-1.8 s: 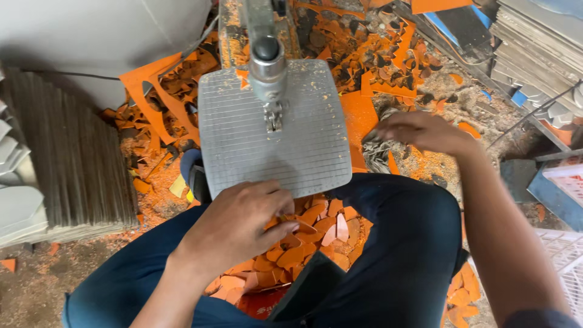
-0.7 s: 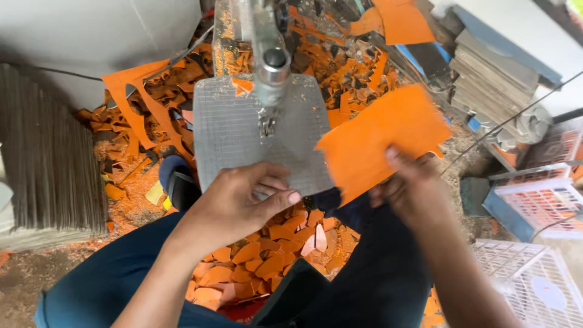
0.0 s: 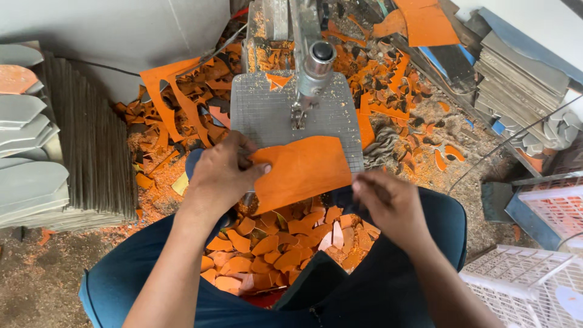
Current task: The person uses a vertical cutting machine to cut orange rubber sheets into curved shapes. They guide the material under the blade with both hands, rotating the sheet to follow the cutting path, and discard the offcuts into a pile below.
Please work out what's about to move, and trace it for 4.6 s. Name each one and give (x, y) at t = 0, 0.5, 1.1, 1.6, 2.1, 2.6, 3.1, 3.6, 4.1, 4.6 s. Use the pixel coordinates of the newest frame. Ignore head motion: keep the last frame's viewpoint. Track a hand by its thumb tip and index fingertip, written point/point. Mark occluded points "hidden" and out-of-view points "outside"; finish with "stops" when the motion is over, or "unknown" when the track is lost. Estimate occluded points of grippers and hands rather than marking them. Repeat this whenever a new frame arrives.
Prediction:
orange rubber sheet: (299, 171) (294, 164) (290, 167) (292, 170) (292, 169) (287, 165) (288, 164) (282, 159) (279, 154) (274, 150)
left hand: (266, 171)/(249, 152) (289, 202)/(280, 144) (291, 204)/(280, 142) (297, 219)/(283, 147) (295, 211)/(281, 147) (294, 206)/(277, 142) (298, 202)/(274, 146) (286, 196)/(271, 136) (286, 185)/(269, 133) (279, 181)/(265, 127)
right hand: (353, 190)/(352, 186) (318, 187)/(321, 148) (324, 178)/(319, 156) (322, 181)/(321, 153) (322, 177)/(319, 150) (321, 172)/(316, 142) (319, 169)/(314, 140) (313, 167)/(309, 137) (314, 161)/(306, 137) (310, 158)/(303, 136)

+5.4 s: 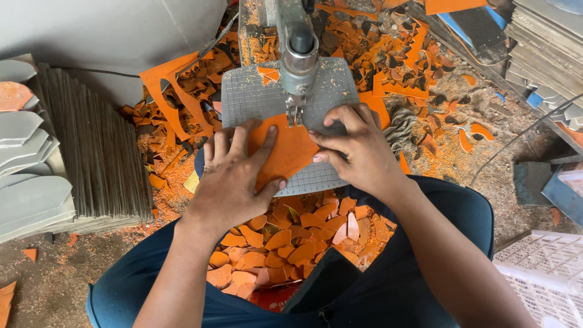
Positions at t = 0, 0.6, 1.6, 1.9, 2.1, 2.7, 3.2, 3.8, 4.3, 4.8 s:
orange rubber sheet: (277, 152) (274, 148) (271, 144) (269, 142) (266, 139) (263, 134) (265, 131) (263, 128) (265, 124) (265, 121)
left hand: (283, 186)/(271, 132) (275, 183)/(271, 129) (273, 182)/(271, 128) (269, 180)/(270, 124) (266, 176)/(270, 122) (263, 171)/(270, 122) (290, 165)/(275, 120) (287, 161)/(278, 119) (284, 157)/(282, 115) (284, 154)/(285, 113)
right hand: (316, 162)/(311, 140) (312, 161)/(315, 127) (308, 160)/(316, 124) (306, 160)/(315, 122) (303, 159)/(315, 121) (300, 158)/(313, 120) (304, 159)/(316, 120) (303, 156)/(316, 117) (302, 155)/(313, 117) (301, 154)/(314, 111)

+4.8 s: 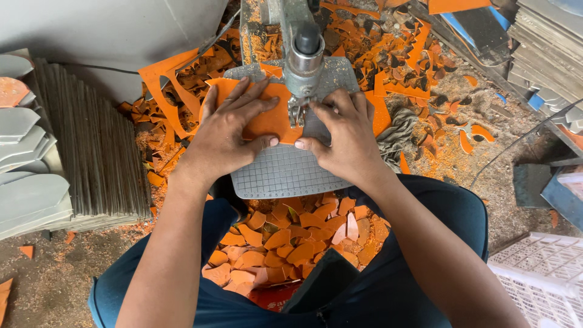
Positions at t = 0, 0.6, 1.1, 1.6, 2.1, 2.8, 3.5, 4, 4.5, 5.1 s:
orange rubber sheet: (256, 110) (259, 110) (263, 110) (264, 103) (267, 100) (270, 96) (272, 95) (274, 150) (303, 188) (321, 176)
small orange rubber offcut: hidden hidden hidden hidden hidden hidden (345, 110) (347, 147) hidden hidden
left hand: (276, 147)/(277, 102) (290, 150)/(281, 108) (294, 147)/(288, 111) (294, 141)/(293, 105) (298, 138)/(301, 102) (300, 137)/(308, 100) (300, 126)/(300, 91) (288, 180)/(278, 145) (316, 220)/(313, 182) (328, 210)/(310, 163)
right hand: (294, 147)/(309, 101) (312, 145)/(315, 112) (331, 138)/(317, 119) (332, 139)/(319, 119) (330, 137)/(319, 117) (331, 139)/(322, 120) (332, 133)/(329, 107) (345, 159)/(354, 147) (338, 175)/(334, 160) (349, 156)/(338, 138)

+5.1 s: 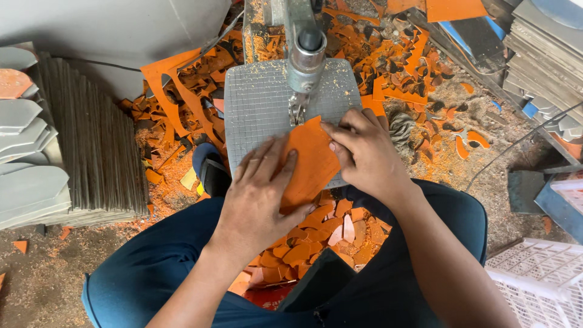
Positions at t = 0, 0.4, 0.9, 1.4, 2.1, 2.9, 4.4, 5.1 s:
orange rubber sheet: (302, 169) (303, 164) (305, 164) (306, 162) (305, 160) (292, 155) (274, 143) (268, 134)
left hand: (309, 208)/(290, 153) (307, 202)/(290, 150) (312, 200)/(292, 150) (319, 196)/(293, 150) (313, 195)/(291, 146) (294, 194)/(282, 144) (269, 182)/(269, 128) (257, 172)/(257, 122)
right hand: (336, 148)/(323, 128) (337, 144)/(319, 126) (339, 141)/(319, 124) (338, 135)/(316, 119) (337, 135)/(317, 118) (326, 138)/(314, 122) (319, 136)/(315, 116) (317, 141)/(317, 120)

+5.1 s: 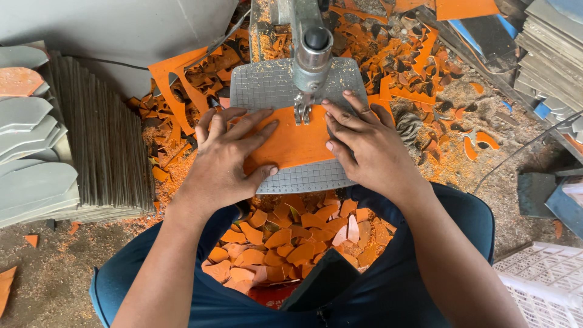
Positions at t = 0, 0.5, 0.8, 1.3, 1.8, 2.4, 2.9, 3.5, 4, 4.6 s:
orange rubber sheet: (284, 139) (281, 134) (280, 130) (277, 127) (275, 125) (275, 120) (273, 115) (272, 109) (272, 103) (270, 98)
left hand: (274, 175)/(275, 127) (267, 168)/(269, 124) (266, 163)/(267, 123) (293, 157)/(272, 116) (290, 155)/(273, 112) (290, 151)/(272, 107) (287, 148)/(273, 103) (284, 142)/(276, 96) (280, 139)/(277, 91) (281, 135)/(286, 93)
right hand: (331, 146)/(330, 126) (330, 148)/(331, 126) (328, 148)/(331, 125) (323, 154)/(329, 123) (321, 153)/(328, 118) (324, 146)/(329, 115) (320, 142)/(327, 108) (317, 141)/(328, 110) (318, 139)/(328, 109) (314, 136)/(326, 106)

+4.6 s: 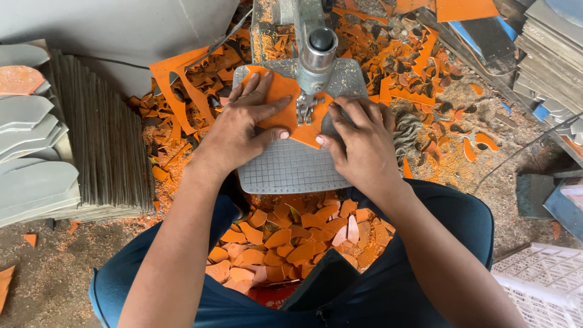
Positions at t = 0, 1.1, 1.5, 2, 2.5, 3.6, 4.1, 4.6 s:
orange rubber sheet: (279, 103) (282, 96) (282, 93) (282, 88) (282, 86) (280, 75) (260, 130) (271, 146)
curved orange rubber strip: hidden hidden hidden hidden hidden (321, 116) (340, 113) (333, 141)
left hand: (289, 139)/(294, 99) (297, 131)/(304, 90) (299, 127)/(308, 87) (298, 122)/(307, 92) (298, 121)/(306, 88) (306, 106)/(312, 69) (282, 144)/(267, 128) (288, 161)/(270, 143)
right hand: (321, 140)/(332, 111) (323, 137)/(333, 108) (322, 134)/(333, 105) (323, 131)/(336, 103) (322, 128)/(336, 99) (323, 114)/(335, 84) (346, 135)/(354, 121) (347, 160)/(348, 147)

